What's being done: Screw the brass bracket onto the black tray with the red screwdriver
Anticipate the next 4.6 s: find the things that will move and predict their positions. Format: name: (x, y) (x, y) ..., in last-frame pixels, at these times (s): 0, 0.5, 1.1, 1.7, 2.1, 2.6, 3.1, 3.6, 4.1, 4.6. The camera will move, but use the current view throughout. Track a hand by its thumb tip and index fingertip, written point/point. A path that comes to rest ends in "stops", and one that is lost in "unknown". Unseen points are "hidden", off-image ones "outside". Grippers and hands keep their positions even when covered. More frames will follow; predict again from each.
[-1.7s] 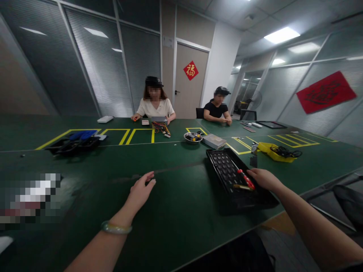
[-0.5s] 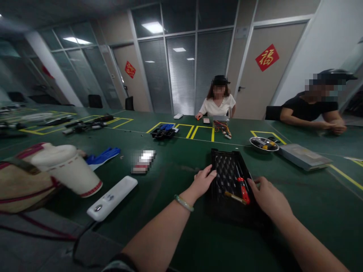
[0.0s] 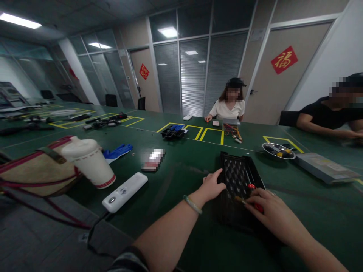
brass bracket: (242, 201) (246, 193) (262, 192) (254, 195) (252, 198) (246, 207) (239, 217) (236, 218) (235, 218) (240, 222)
left hand: (225, 185)/(222, 169) (224, 184)/(222, 169) (224, 182)/(224, 169) (244, 201)/(246, 190) (246, 205)/(245, 195) (236, 186)/(240, 182) (233, 184)/(237, 183) (234, 188)/(238, 185) (234, 188)/(238, 186) (235, 188)/(239, 191)
right hand: (247, 205)/(245, 204) (251, 196)/(248, 196) (262, 194)/(254, 190) (259, 201)/(250, 194) (258, 207)/(251, 197) (256, 210)/(253, 210) (248, 217)/(246, 218) (246, 219)/(243, 220) (245, 218)/(242, 218) (259, 204)/(252, 201)

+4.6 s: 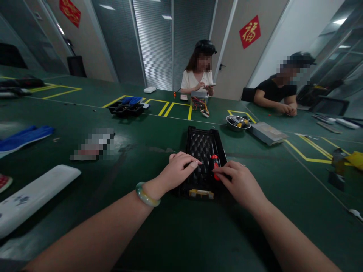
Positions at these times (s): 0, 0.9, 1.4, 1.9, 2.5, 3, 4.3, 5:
red screwdriver: (216, 164) (220, 159) (237, 153) (243, 161) (241, 161) (239, 162) (240, 164) (242, 164)
left hand: (196, 162)/(201, 164) (196, 169)/(197, 168) (197, 170)/(197, 172) (191, 160)/(195, 159) (186, 160)/(190, 156) (194, 182)/(194, 184) (189, 183)/(188, 185) (190, 180)/(187, 183)
right hand: (219, 174)/(214, 171) (222, 168)/(220, 156) (250, 156)/(241, 154) (255, 156)/(248, 159) (253, 155)/(244, 156) (251, 155)/(242, 156) (253, 152)/(242, 158) unknown

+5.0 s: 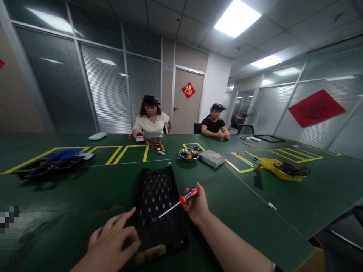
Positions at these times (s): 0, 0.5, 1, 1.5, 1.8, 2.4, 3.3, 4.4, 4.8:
red screwdriver: (185, 197) (186, 197) (183, 194) (180, 191) (179, 193) (155, 182) (148, 197) (138, 210) (139, 211)

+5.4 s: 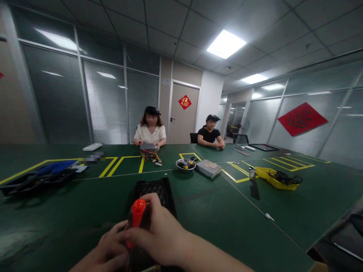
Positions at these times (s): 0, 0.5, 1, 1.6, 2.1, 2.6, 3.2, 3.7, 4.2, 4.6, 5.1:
red screwdriver: (135, 222) (135, 222) (139, 223) (140, 222) (166, 189) (165, 189) (163, 193) (162, 193) (162, 194) (161, 195) (160, 197)
left hand: (129, 258)/(127, 265) (133, 257)/(141, 242) (133, 258)/(139, 253) (130, 261)/(132, 268) (134, 254)/(137, 261) (154, 245)/(149, 248) (149, 249)/(151, 251) (150, 251)/(147, 252) (152, 249)/(152, 248) (155, 252)/(155, 248) (159, 255)/(158, 253)
right hand: (122, 241)/(135, 206) (119, 250)/(127, 203) (116, 251)/(132, 216) (117, 249)/(123, 234) (155, 197)/(157, 195) (151, 202)/(158, 201) (149, 206)/(156, 203) (149, 207)/(155, 204) (148, 209)/(155, 204) (147, 210)/(153, 205) (146, 213)/(152, 207)

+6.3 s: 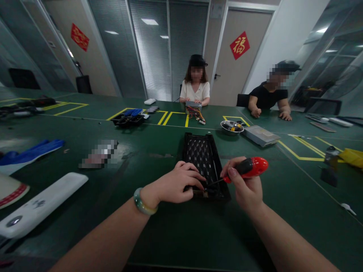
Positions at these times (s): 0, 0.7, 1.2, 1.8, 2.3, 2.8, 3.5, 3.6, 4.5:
red screwdriver: (241, 170) (235, 167) (227, 166) (227, 160) (227, 160) (228, 158) (242, 151) (239, 151) (242, 150)
left hand: (192, 191)/(205, 193) (193, 191)/(206, 194) (194, 193)/(207, 196) (196, 195)/(207, 195) (198, 196)/(207, 195) (198, 196)/(207, 196) (200, 195)/(211, 198) stops
right hand: (229, 168)/(228, 170) (222, 169)/(221, 169) (219, 173)/(228, 150) (218, 169)/(226, 149) (217, 169)/(220, 156) (217, 167)/(222, 154) (230, 158)/(236, 143) (228, 158)/(234, 144) (231, 153)/(236, 144)

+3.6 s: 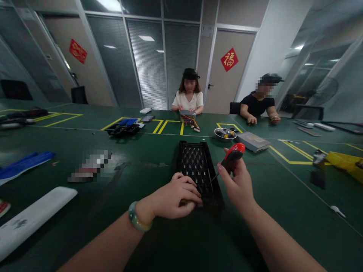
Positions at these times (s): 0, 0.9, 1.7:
red screwdriver: (230, 159) (233, 157) (224, 167)
right hand: (219, 166)/(224, 152) (223, 161)/(227, 152) (219, 166)/(219, 165)

